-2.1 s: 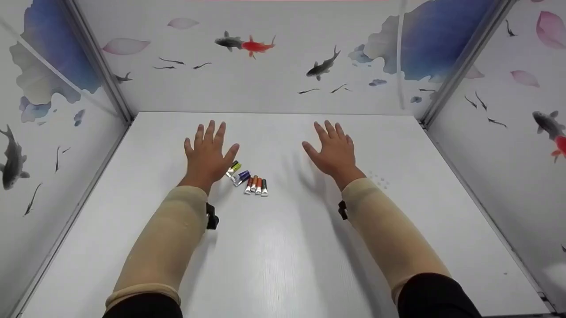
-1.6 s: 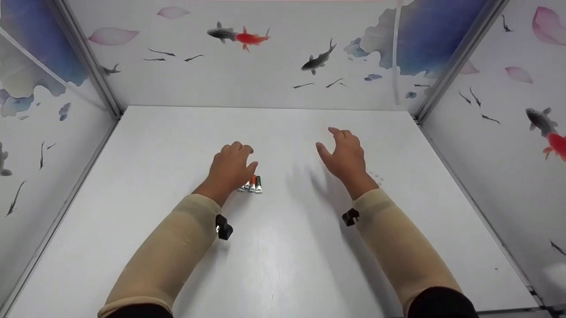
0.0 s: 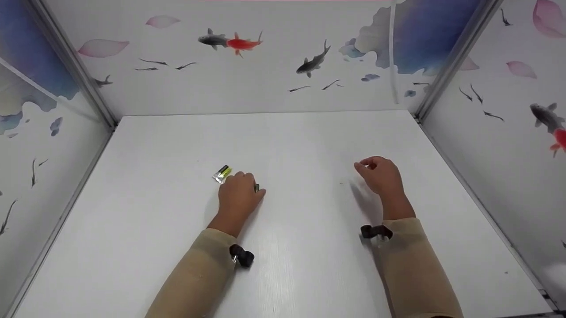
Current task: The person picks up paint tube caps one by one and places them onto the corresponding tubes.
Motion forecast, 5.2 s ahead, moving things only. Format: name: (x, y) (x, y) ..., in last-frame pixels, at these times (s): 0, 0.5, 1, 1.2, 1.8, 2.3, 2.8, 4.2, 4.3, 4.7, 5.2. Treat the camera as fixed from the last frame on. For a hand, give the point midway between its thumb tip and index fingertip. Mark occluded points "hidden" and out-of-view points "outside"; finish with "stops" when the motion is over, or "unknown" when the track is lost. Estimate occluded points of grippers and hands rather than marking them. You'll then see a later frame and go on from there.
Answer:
dark green paint tube: (256, 187) (257, 188) (261, 187) (263, 187) (264, 183) (264, 183) (267, 174) (278, 170) (278, 170) (281, 172) (284, 172)
small white tube cap: hidden (367, 183) (367, 183) (367, 183) (364, 180) (365, 178) (354, 164) (320, 159) (316, 160) (308, 164) (301, 168)
left hand: (262, 191) (263, 191) (265, 190) (268, 188) (271, 184) (272, 183) (278, 174) (291, 171) (291, 171) (292, 172) (296, 173)
right hand: (361, 166) (370, 168) (372, 178) (370, 180) (370, 181) (370, 180) (359, 166) (324, 161) (320, 163) (312, 167) (306, 171)

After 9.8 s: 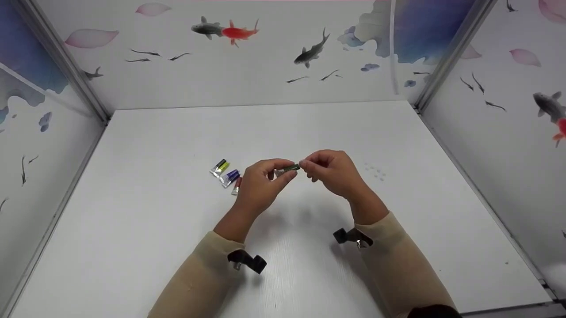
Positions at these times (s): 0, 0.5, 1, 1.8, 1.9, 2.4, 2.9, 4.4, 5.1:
dark green paint tube: (287, 169) (287, 168) (288, 169) (288, 169) (288, 170) (288, 169) (287, 168) (288, 169) (297, 180)
small white tube cap: (300, 164) (301, 164) (301, 165) (301, 165) (301, 165) (302, 165) (302, 164) (302, 164) (310, 176)
left hand: (300, 170) (299, 170) (300, 170) (300, 171) (300, 170) (300, 170) (300, 170) (298, 169) (305, 180)
right hand: (306, 168) (306, 163) (306, 168) (307, 169) (307, 168) (306, 167) (305, 168) (305, 167) (315, 155)

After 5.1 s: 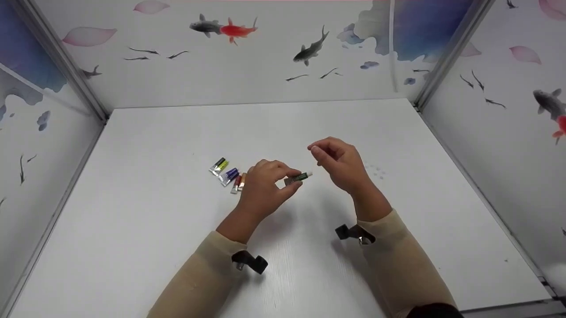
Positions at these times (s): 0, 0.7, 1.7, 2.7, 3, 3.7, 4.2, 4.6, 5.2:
dark green paint tube: (296, 178) (303, 194) (308, 209) stops
orange-red paint tube: hidden (247, 184) (247, 184) hidden hidden (248, 179) (250, 181) (254, 182) (259, 171)
small white tube cap: (310, 174) (315, 194) (317, 211) stops
small white tube cap: hidden hidden hidden hidden hidden (373, 168) (371, 169) (370, 169) (362, 159)
left hand: (304, 179) (310, 195) (312, 210) (282, 187) (264, 181) (252, 182) (252, 182) (254, 184) (262, 174)
right hand: (314, 153) (318, 149) (340, 142) (365, 155) (374, 164) (378, 170) (377, 172) (376, 172) (367, 160)

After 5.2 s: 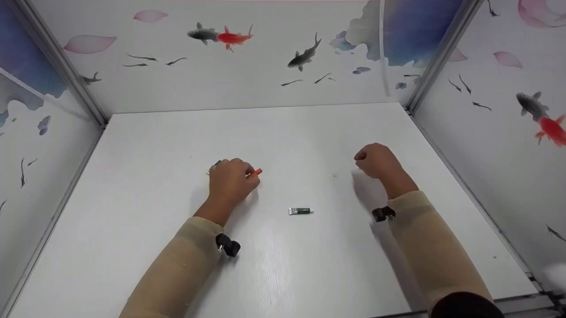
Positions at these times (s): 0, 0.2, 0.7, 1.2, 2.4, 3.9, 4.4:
orange-red paint tube: (255, 173) (258, 171) (265, 165) (267, 164) (279, 162) (287, 165) (288, 165)
small white tube cap: (356, 161) (350, 157) (334, 149) (330, 145) (309, 147) (300, 157) (299, 160)
left hand: (258, 176) (262, 174) (270, 168) (273, 165) (286, 163) (293, 165) (294, 166)
right hand: (360, 162) (354, 159) (339, 152) (335, 150) (314, 151) (306, 160) (304, 162)

